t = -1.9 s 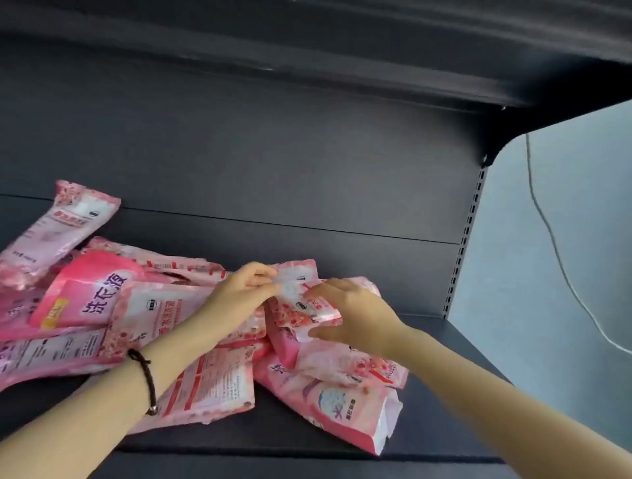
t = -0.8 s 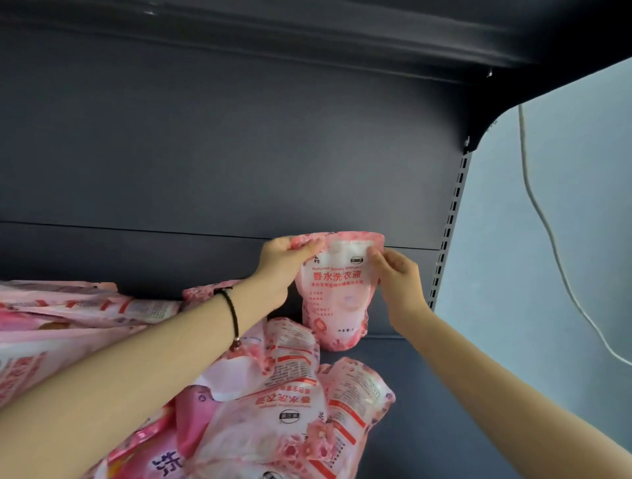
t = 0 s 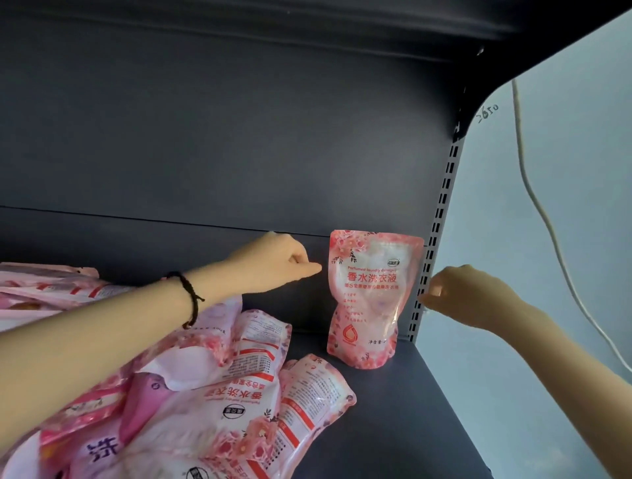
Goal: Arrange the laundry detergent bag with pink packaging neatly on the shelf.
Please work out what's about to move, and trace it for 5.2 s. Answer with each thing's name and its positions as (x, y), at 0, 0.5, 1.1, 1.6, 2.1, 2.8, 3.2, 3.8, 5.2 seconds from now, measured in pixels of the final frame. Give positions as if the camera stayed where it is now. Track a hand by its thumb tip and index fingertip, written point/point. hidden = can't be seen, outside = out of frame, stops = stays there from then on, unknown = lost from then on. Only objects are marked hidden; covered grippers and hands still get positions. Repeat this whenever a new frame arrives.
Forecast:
pale pink floral detergent pouch: (197, 341) (197, 341) (207, 328) (196, 306) (313, 263) (383, 319) (375, 319) stops
pale pink floral detergent pouch: (301, 415) (301, 415) (301, 415) (301, 415) (301, 415) (301, 415) (301, 415) (287, 405) (365, 344)
left hand: (323, 265)/(309, 275) (174, 306)/(158, 303) (178, 267)/(159, 278) (176, 237)/(190, 251) (280, 193)/(291, 202) (350, 264)/(354, 273) unknown
right hand: (424, 295)/(435, 303) (264, 304)/(275, 305) (233, 290)/(234, 299) (234, 246)/(223, 252) (359, 207)/(351, 216) (425, 276)/(418, 284) (386, 336)/(379, 332) (290, 427)/(287, 433) (407, 330)/(394, 326)

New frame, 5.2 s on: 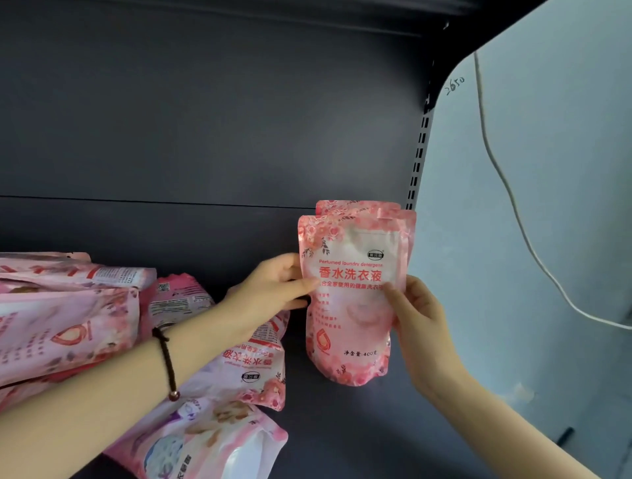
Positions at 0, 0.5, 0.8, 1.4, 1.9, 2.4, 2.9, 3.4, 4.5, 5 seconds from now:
pale pink floral detergent pouch: (353, 298) (372, 302) (358, 279) stops
pale pink floral detergent pouch: (247, 360) (247, 360) (247, 360) (247, 360) (234, 328) (241, 289) (254, 284) (364, 321) (367, 314) (367, 314)
left hand: (316, 282)/(321, 266) (341, 282)/(342, 259) (269, 331)/(271, 319) (149, 402)/(162, 363) (156, 392)/(192, 343) (182, 265)/(181, 262) (203, 250)/(222, 245) (320, 264)/(334, 280) (76, 420)/(72, 382) (21, 337)/(40, 305)
right hand: (388, 281)/(378, 280) (405, 282)/(407, 278) (408, 293)/(404, 284) (252, 412)/(240, 360) (259, 332)/(273, 342) (256, 223)/(255, 240) (280, 272)/(272, 293) (420, 287)/(394, 291) (178, 412)/(197, 381) (75, 323)/(98, 301)

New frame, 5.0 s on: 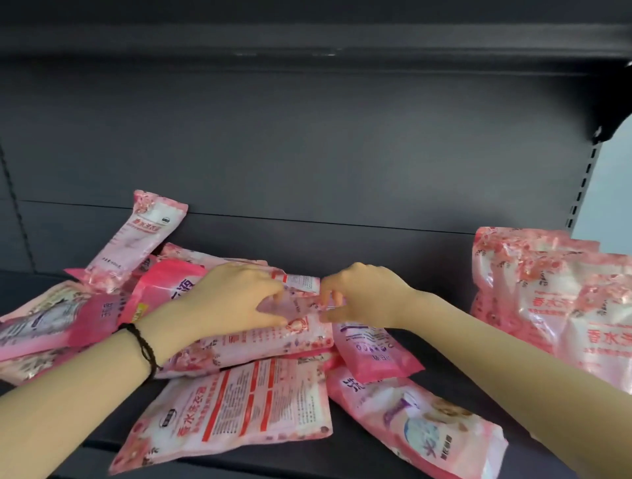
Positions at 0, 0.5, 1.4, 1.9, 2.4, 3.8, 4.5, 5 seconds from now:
pale pink floral detergent pouch: (252, 336) (255, 333) (277, 318) (392, 281) outside outside stops
bright pink baby detergent pouch: (370, 346) (370, 346) (370, 346) (370, 346) (370, 346) (370, 346) (369, 335) (363, 301)
left hand: (293, 323)/(282, 301) (280, 300)/(272, 280) (271, 270)/(269, 252) (348, 241)/(367, 238) (622, 315)/outside (359, 345)/(350, 340) (357, 361)/(368, 349) (357, 261)/(354, 269)
right hand: (317, 317)/(322, 302) (289, 297)/(301, 296) (287, 285)/(303, 295) (443, 262)/(423, 279) outside (443, 359)/(431, 341) (380, 322)/(384, 325) (412, 259)/(399, 257)

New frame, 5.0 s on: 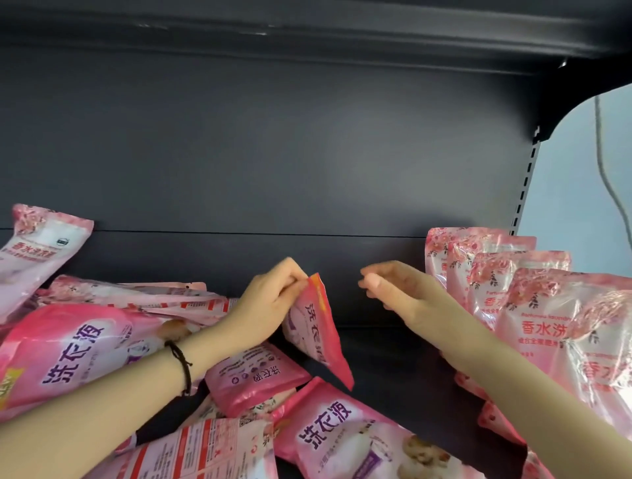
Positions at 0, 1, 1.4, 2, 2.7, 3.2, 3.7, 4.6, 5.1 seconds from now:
bright pink baby detergent pouch: (318, 328) (333, 296) (340, 280) (354, 282) (356, 282) (355, 248) stops
bright pink baby detergent pouch: (365, 444) (365, 444) (365, 444) (365, 444) (365, 444) (365, 444) (384, 472) (366, 356) (387, 370)
left hand: (309, 280)/(306, 288) (317, 283)/(307, 266) (335, 310)/(317, 273) (354, 316)/(328, 265) (346, 320)/(326, 306) (310, 357)/(301, 333) (317, 437)/(291, 424) (319, 308)/(320, 317) (340, 326)/(352, 320)
right hand: (372, 280)/(356, 274) (337, 290)/(354, 291) (357, 297)/(353, 297) (372, 327)/(362, 322) (353, 315)/(375, 308) (357, 371)/(364, 357) (350, 422)/(371, 407) (400, 313)/(402, 323) (388, 379)/(399, 315)

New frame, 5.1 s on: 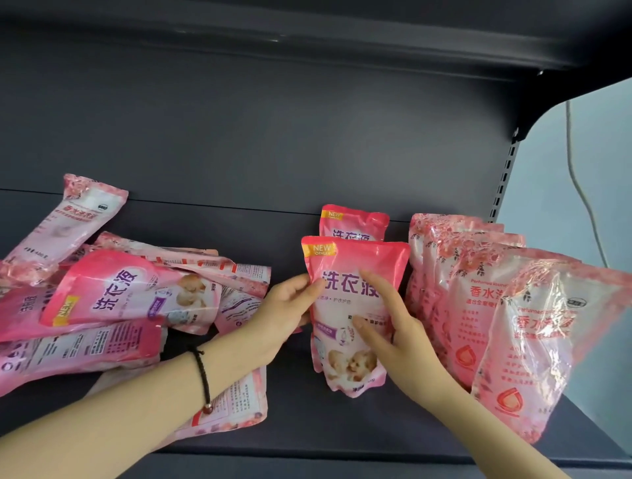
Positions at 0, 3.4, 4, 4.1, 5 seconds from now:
bright pink baby detergent pouch: (354, 311) (312, 249) stops
pale pink floral detergent pouch: (227, 405) (170, 399) (183, 336) (195, 337) (344, 263)
left hand: (323, 281)/(333, 278) (79, 412)/(105, 396) (149, 291)/(95, 222) (160, 336)/(134, 264) (321, 262)/(323, 253)
right hand: (355, 320)/(365, 268) outside/(101, 383) (203, 290)/(205, 301) (216, 291)/(215, 292) (368, 263)/(367, 262)

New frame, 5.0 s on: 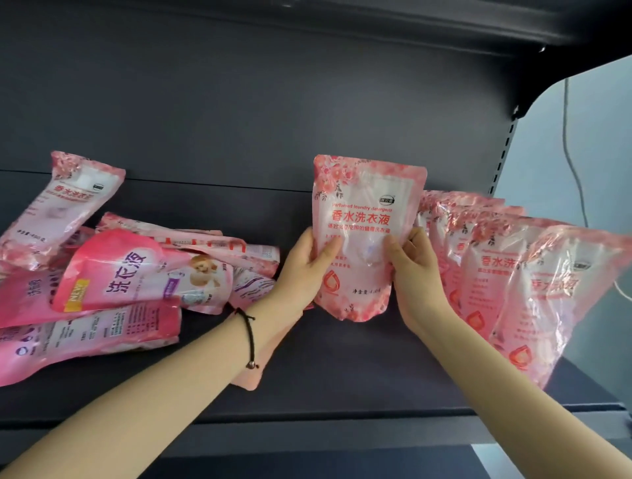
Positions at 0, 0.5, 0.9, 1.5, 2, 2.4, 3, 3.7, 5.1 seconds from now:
pale pink floral detergent pouch: (361, 237) (368, 260) (368, 255) (375, 244) stops
bright pink baby detergent pouch: (143, 277) (143, 277) (143, 277) (143, 277) (143, 277) (142, 275) (130, 255) (277, 242) (383, 274)
left hand: (343, 235)/(342, 228) (358, 313)/(330, 243) (364, 299)/(340, 237) (236, 321)/(228, 306) (99, 246)/(94, 245) (96, 228)/(103, 243) (108, 192)/(113, 201) (246, 181)/(255, 186) (342, 264)/(329, 240)
right hand: (386, 236)/(385, 236) (368, 314)/(406, 253) (371, 298)/(395, 250) (304, 308)/(300, 294) (167, 268)/(178, 259) (122, 238)/(130, 237) (132, 213)/(142, 217) (312, 183)/(312, 197) (384, 298)/(396, 256)

